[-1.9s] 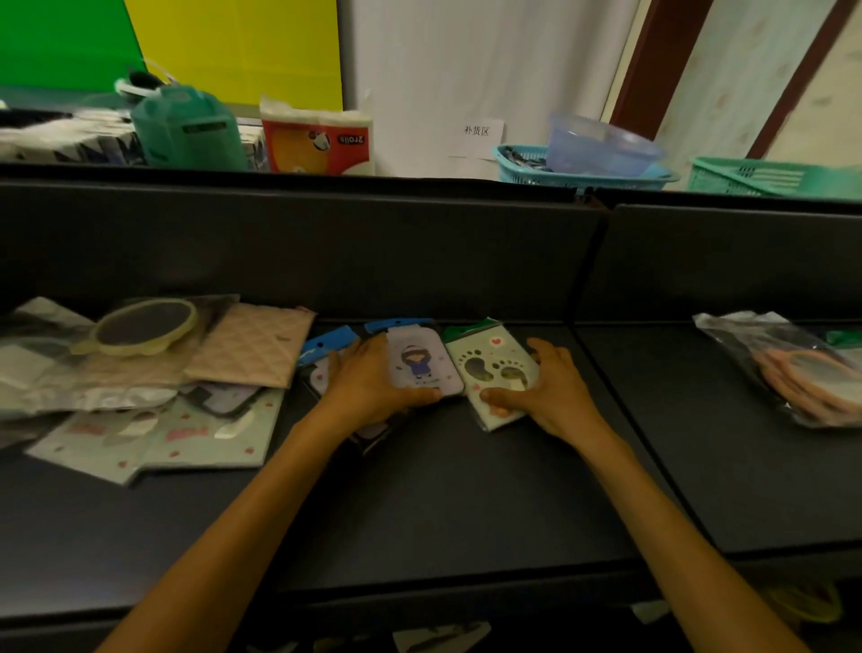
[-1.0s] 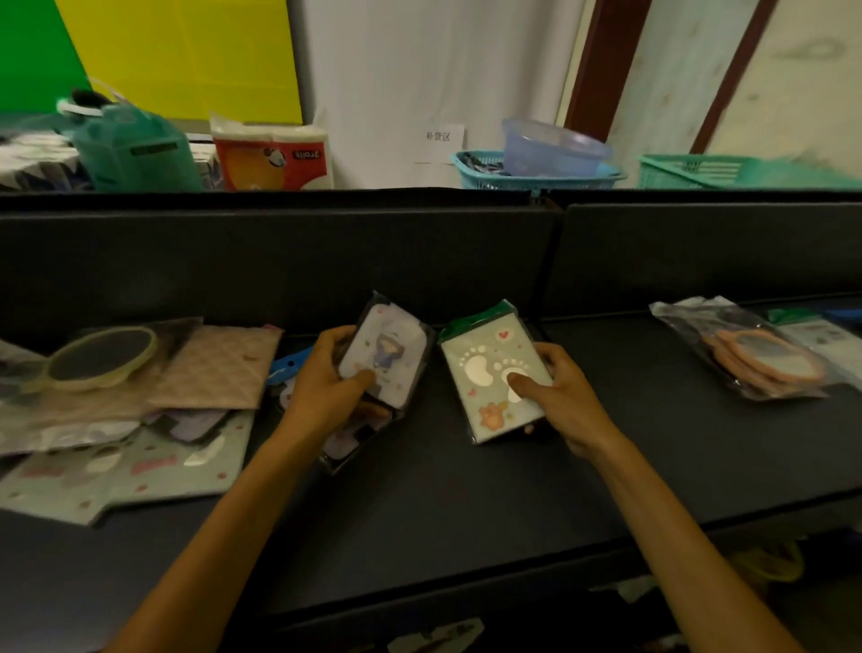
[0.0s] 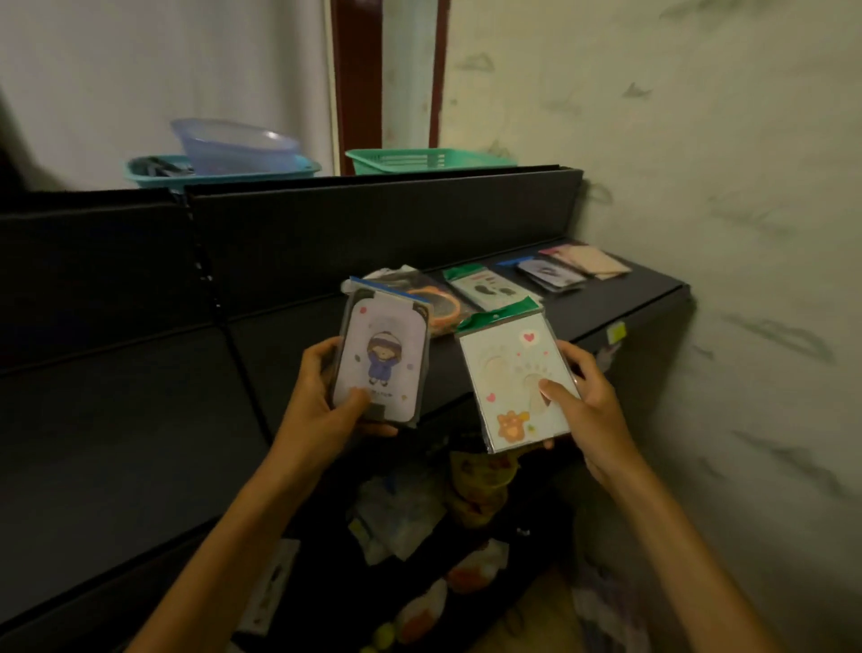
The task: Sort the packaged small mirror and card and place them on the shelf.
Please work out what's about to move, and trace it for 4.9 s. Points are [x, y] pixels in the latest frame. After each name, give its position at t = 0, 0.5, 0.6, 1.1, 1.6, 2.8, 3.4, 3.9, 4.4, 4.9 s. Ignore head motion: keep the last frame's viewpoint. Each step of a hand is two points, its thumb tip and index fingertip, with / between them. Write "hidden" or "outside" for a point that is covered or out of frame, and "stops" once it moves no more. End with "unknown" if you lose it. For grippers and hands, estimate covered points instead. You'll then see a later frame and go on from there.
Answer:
purple cartoon girl packaged mirror: [382, 355] [474, 307] [470, 296] [448, 265] [471, 258] [549, 267] stops
footprint card pack with orange bear: [519, 376] [585, 332] [574, 319] [501, 285] [485, 290] stops
left hand: [369, 385]/[346, 335] [475, 329]/[450, 285] [471, 315]/[449, 278] [451, 281]/[429, 250] [476, 272]/[456, 245] [558, 267]/[532, 254] [523, 291]/[493, 266] [394, 398]/[346, 364] [115, 557]/[26, 524] outside
right hand: [540, 380]/[550, 344] [605, 332]/[613, 305] [594, 317]/[600, 292] [517, 277]/[516, 259] [535, 269]/[529, 255] [592, 249]/[585, 242] [544, 269]/[530, 257] [446, 341]/[427, 322] [223, 425]/[198, 397] outside

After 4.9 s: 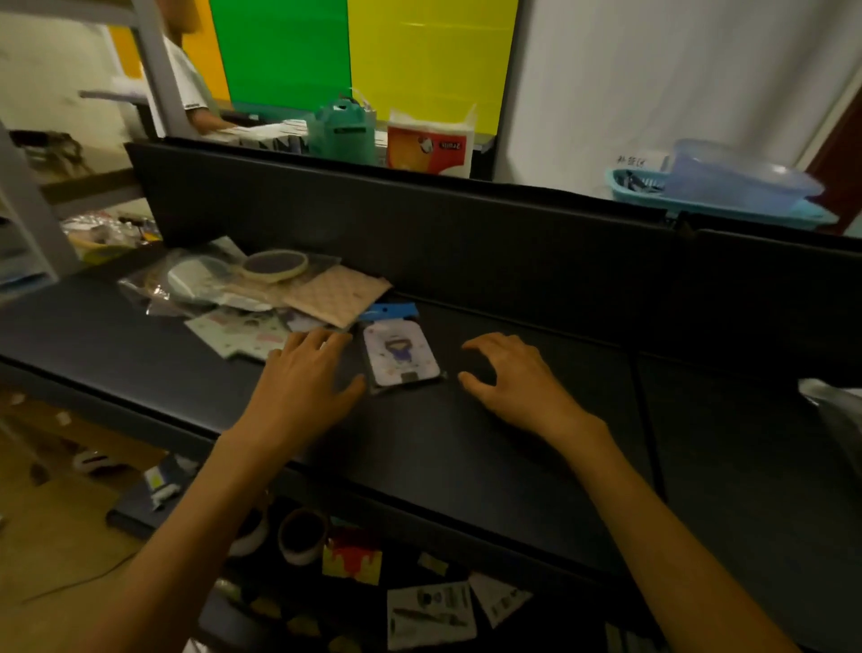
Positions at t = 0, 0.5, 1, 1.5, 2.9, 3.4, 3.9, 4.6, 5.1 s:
purple cartoon girl packaged mirror: [399, 349] [399, 349] [395, 342] [429, 351] [644, 532] outside outside outside outside
pink quilted packaged mirror: [338, 294] [338, 294] [337, 294] [364, 310] [489, 395] outside outside outside outside
left hand: [364, 374]/[349, 327] [321, 309]/[319, 273] [327, 311]/[327, 281] [357, 326]/[353, 283] [455, 402]/[462, 335] outside outside outside outside
right hand: [458, 373]/[460, 339] [405, 342]/[424, 313] [371, 358]/[429, 323] [404, 362]/[479, 333] [705, 547]/[754, 510] outside outside outside outside

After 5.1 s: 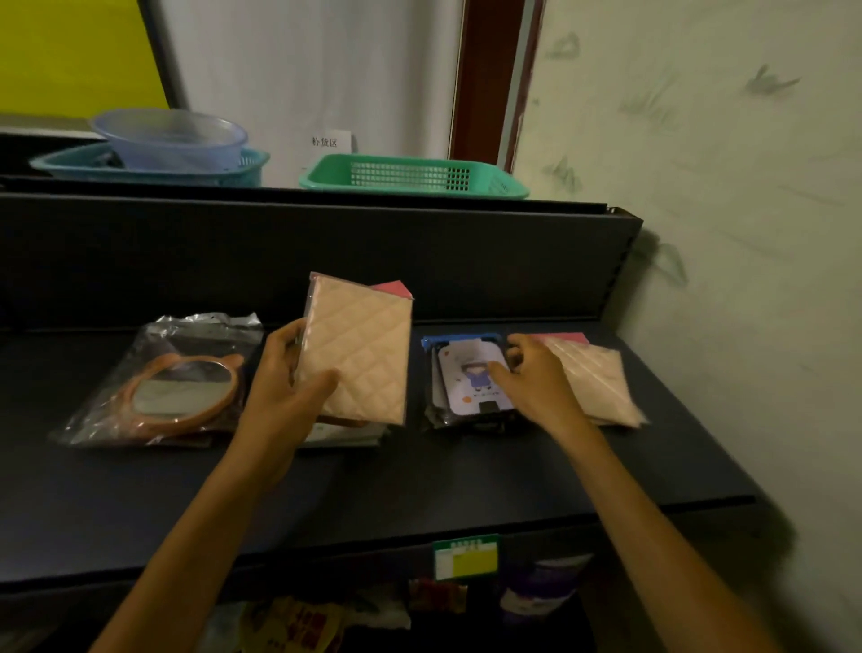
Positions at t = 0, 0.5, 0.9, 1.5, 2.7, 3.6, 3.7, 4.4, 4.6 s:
pink quilted packaged mirror: [356, 350] [489, 349] [570, 354] [578, 374] stops
left hand: [335, 372]/[309, 316] [474, 363]/[449, 314] [566, 357]/[538, 321] [514, 369]/[505, 324] outside outside outside outside outside
right hand: [493, 360]/[505, 334] [610, 389]/[609, 366] [650, 375]/[649, 359] [609, 370]/[604, 352] outside outside outside outside outside

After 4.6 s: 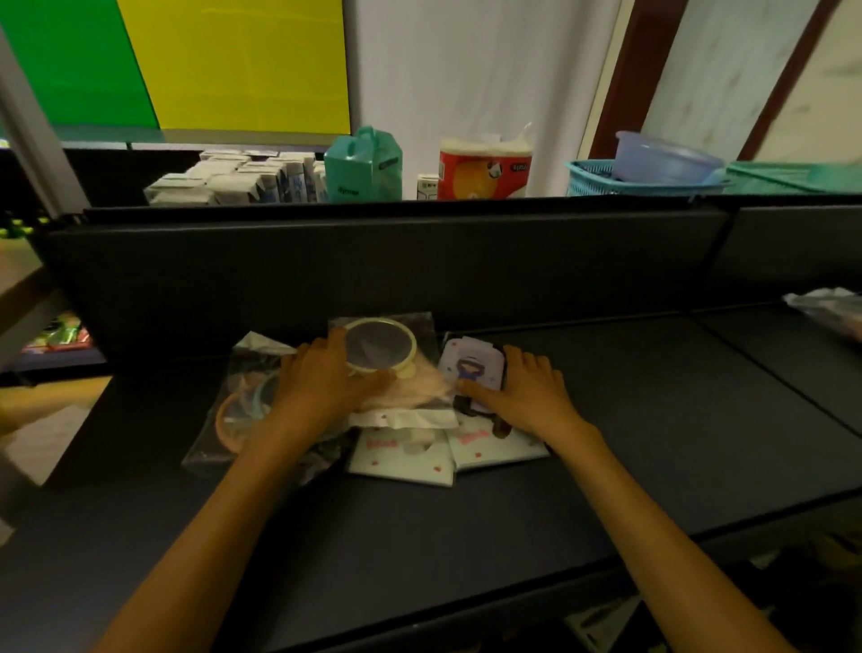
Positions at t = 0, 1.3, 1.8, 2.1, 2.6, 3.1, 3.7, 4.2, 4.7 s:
yellow round mirror in clear bag: [377, 346] [380, 360] [396, 375] [402, 399] [526, 423] [775, 442] outside outside outside
purple cartoon girl packaged mirror: [471, 369] [533, 351] [568, 364] [601, 389] [730, 471] outside outside outside outside
left hand: [398, 371]/[349, 338] [351, 335]/[344, 333] [367, 371]/[355, 341] [365, 375]/[350, 359] [495, 413]/[500, 402] [786, 481]/[764, 410] outside outside outside
right hand: [455, 383]/[495, 355] [540, 363]/[552, 343] [580, 379]/[590, 354] [617, 407]/[629, 384] [756, 494]/[769, 473] outside outside outside outside

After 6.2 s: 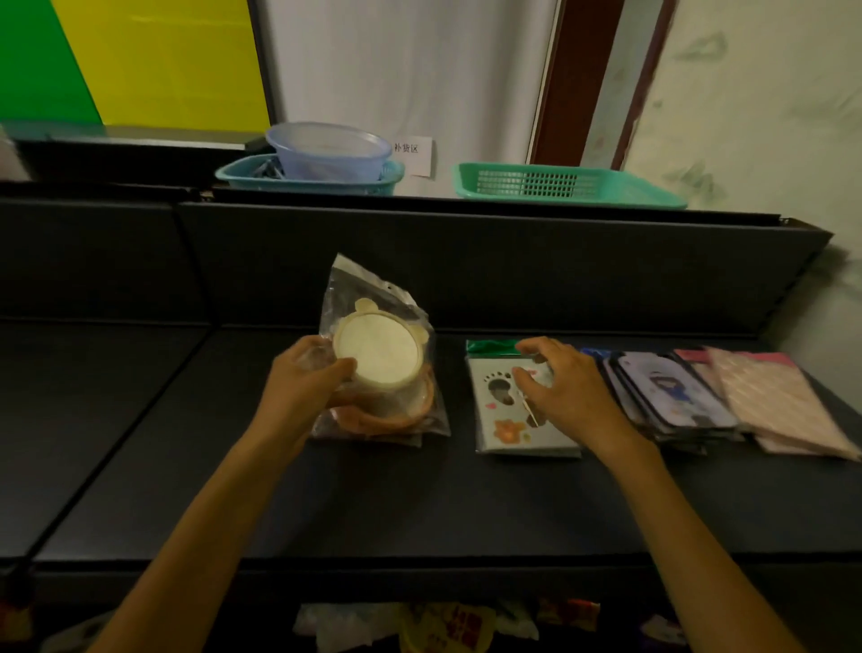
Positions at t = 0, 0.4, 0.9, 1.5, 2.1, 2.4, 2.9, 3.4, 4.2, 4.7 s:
yellow round mirror in clear bag: [377, 349] [378, 370] [368, 363] stops
left hand: [354, 365]/[342, 338] [353, 375]/[340, 344] [335, 373]/[313, 325] [219, 411]/[202, 357] outside outside outside outside outside outside
right hand: [515, 372]/[515, 346] [482, 377]/[483, 354] [478, 371]/[480, 342] [356, 380]/[365, 343] outside outside outside outside outside outside

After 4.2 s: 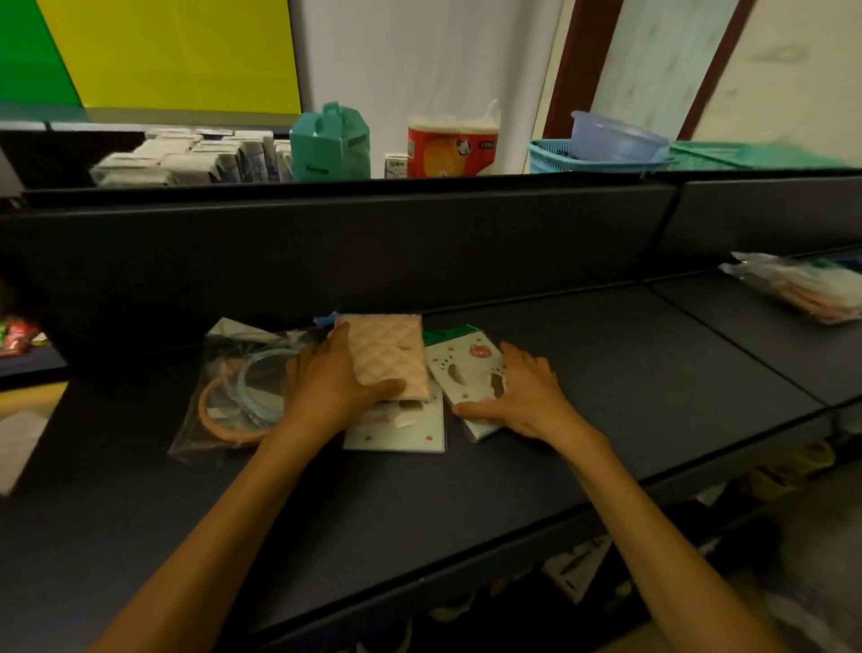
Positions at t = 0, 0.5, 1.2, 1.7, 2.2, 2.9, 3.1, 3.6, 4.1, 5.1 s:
pink quilted packaged mirror: [384, 355] [382, 346] [610, 350] outside outside [861, 245] [858, 247] outside outside outside
footprint card pack with red bear: [470, 378] [513, 379] [762, 400] outside outside outside outside stops
left hand: [408, 381]/[347, 320] [378, 364]/[351, 317] [603, 381]/[579, 325] outside/[842, 345] outside outside/[853, 229] outside/[854, 233] outside outside outside
right hand: [455, 407]/[496, 343] [515, 398]/[536, 359] [801, 413]/[816, 380] outside outside outside outside outside outside outside

